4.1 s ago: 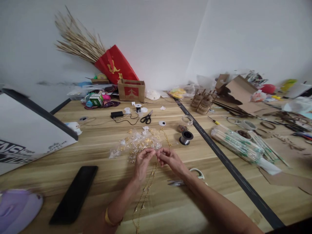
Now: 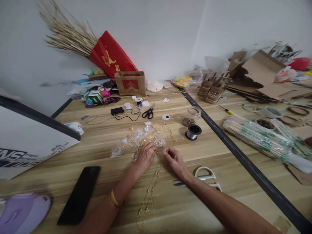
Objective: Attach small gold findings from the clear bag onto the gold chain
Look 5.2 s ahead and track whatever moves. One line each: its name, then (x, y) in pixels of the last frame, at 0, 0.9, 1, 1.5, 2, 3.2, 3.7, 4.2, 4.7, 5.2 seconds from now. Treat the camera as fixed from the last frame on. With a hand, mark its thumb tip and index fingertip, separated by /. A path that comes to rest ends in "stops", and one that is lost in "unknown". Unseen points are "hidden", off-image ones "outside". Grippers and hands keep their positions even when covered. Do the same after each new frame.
long gold beaded chain: (150, 191) (149, 194) (149, 193) (149, 197) (148, 196) stops
left hand: (155, 150)/(156, 154) (154, 150)/(155, 152) (154, 149)/(155, 152) (154, 161)/(153, 160) (155, 166)/(153, 164) (153, 167)/(153, 165) (153, 166)/(153, 164) (154, 168)/(153, 165) (153, 167)/(153, 165) (151, 166)/(151, 165)
right hand: (163, 152)/(165, 156) (163, 153)/(165, 156) (163, 153)/(165, 156) (161, 160)/(162, 163) (159, 164)/(158, 166) (158, 167)/(158, 170) stops

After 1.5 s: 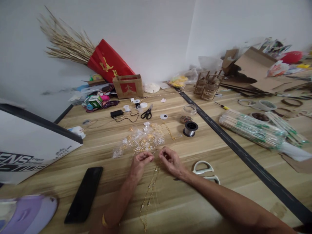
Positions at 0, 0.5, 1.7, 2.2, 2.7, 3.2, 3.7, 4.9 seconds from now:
left hand: (153, 158)/(152, 157) (154, 163)/(152, 160) (153, 163)/(152, 161) stops
right hand: (160, 156)/(161, 159) (158, 160)/(157, 162) (157, 163)/(157, 165) (158, 163)/(157, 166) (157, 164)/(156, 165) stops

